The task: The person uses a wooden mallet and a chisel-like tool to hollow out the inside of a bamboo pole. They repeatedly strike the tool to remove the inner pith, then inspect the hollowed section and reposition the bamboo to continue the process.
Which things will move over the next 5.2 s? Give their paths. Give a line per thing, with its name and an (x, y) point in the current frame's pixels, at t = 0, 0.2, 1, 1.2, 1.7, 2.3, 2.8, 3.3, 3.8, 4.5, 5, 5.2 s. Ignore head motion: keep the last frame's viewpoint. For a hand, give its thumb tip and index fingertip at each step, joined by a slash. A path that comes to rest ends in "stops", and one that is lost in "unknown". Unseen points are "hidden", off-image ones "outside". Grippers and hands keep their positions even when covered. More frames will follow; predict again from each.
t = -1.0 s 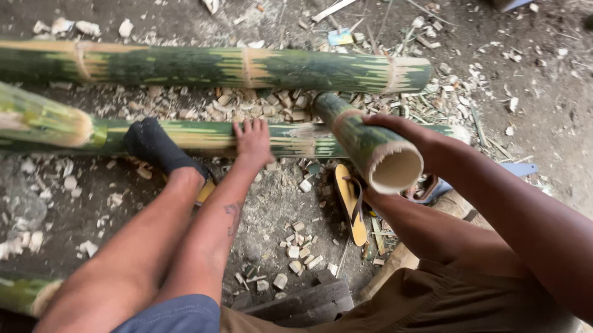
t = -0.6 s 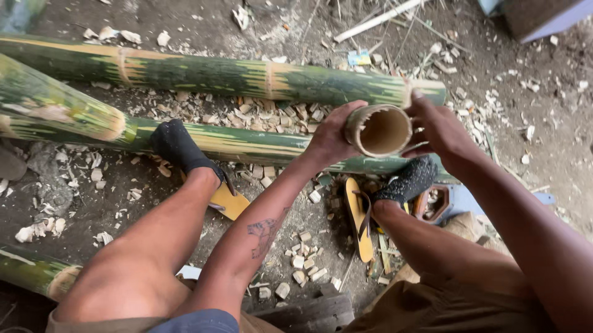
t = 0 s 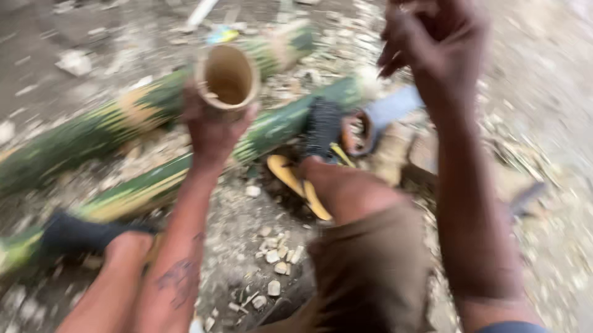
short hollow green bamboo pole: (225, 85) (306, 84) (347, 94) (199, 59) (111, 60) (143, 41) (95, 66) (141, 74) (159, 85) (168, 91) (184, 82) (186, 82)
small blue marking pen: hidden hidden (426, 182) (433, 85) hidden hidden hidden hidden hidden hidden hidden hidden
left hand: (255, 103)/(207, 64) (315, 111)/(294, 64) (340, 118)/(339, 68) (239, 58)/(169, 19) (161, 68)/(77, 54) (190, 81)/(126, 48) (151, 87)/(75, 44) (185, 97)/(113, 52) (205, 101)/(133, 50) (212, 103)/(140, 50) (223, 108)/(147, 56) (224, 105)/(144, 52)
right hand: (394, 24)/(390, 20) (389, 131)/(387, 130) (422, 183)/(428, 184) (424, 92)/(428, 79) (203, 55)/(214, 56) (261, 124)/(252, 119) (272, 132)/(266, 113) (272, 134)/(270, 103) (260, 142)/(258, 115) (263, 140)/(257, 116) (256, 149)/(255, 121) (252, 152)/(252, 123)

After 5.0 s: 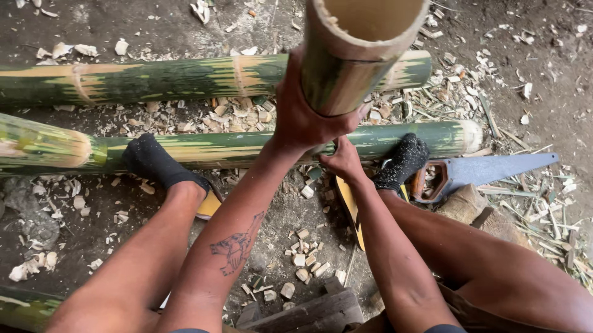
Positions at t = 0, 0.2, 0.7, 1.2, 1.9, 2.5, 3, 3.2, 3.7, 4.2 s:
short hollow green bamboo pole: (341, 79) (343, 78) (345, 86) (341, 83) (319, 110) (331, 120) (334, 115) (340, 107) (361, 116) (355, 114)
left hand: (360, 113)/(324, 45) (362, 110)/(326, 42) (365, 112)/(322, 47) (366, 112)/(323, 51) (354, 113)/(311, 64) (398, 122)/(374, 80) (395, 119)/(367, 72) (382, 128)/(331, 70) (381, 147)/(335, 88) (379, 140)/(335, 87)
right hand: (320, 156)/(328, 130) (316, 157)/(325, 131) (311, 158)/(327, 141) (307, 162)/(325, 136) (324, 172)/(336, 160) (354, 153)/(329, 155) (331, 173)/(342, 157) (343, 158)/(356, 145) (326, 176)/(344, 160) (332, 171)/(340, 156)

